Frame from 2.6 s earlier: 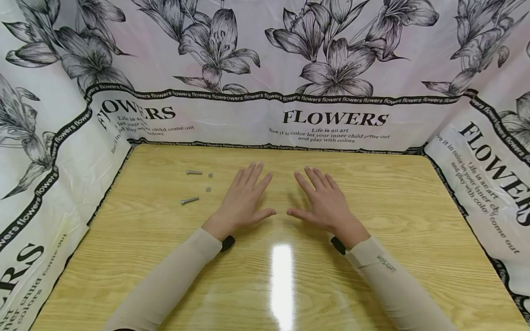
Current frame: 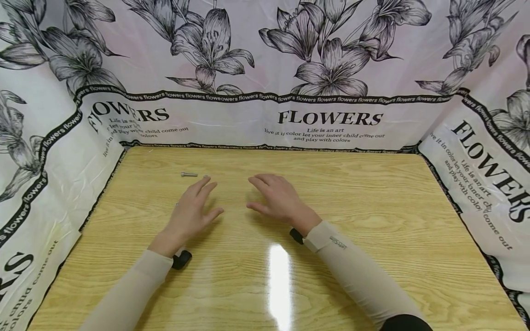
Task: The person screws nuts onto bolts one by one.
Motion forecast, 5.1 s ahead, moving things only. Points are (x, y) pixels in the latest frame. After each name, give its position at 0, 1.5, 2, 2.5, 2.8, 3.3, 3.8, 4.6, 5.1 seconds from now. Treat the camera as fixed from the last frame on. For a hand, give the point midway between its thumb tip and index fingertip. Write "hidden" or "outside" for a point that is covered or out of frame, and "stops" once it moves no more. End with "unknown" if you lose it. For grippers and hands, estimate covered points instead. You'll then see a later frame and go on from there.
left hand: (224, 196) (193, 198) (188, 202) (188, 204) (188, 206) stops
right hand: (252, 191) (226, 190) (221, 190) (213, 190) (210, 191) (207, 191) (209, 195) (212, 195) (214, 195)

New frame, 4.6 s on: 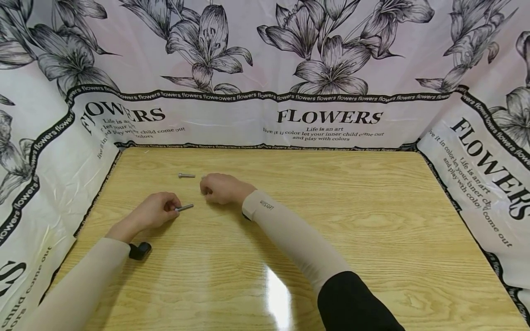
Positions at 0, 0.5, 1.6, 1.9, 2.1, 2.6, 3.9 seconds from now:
silver metal bolt: (184, 208) (184, 208) (184, 208) (185, 207) (185, 207) (190, 198) (220, 195)
left hand: (185, 210) (184, 211) (185, 211) (185, 211) (186, 209) (190, 202) (220, 197)
right hand: (211, 196) (212, 196) (214, 196) (217, 196) (217, 195) (219, 191) (248, 184)

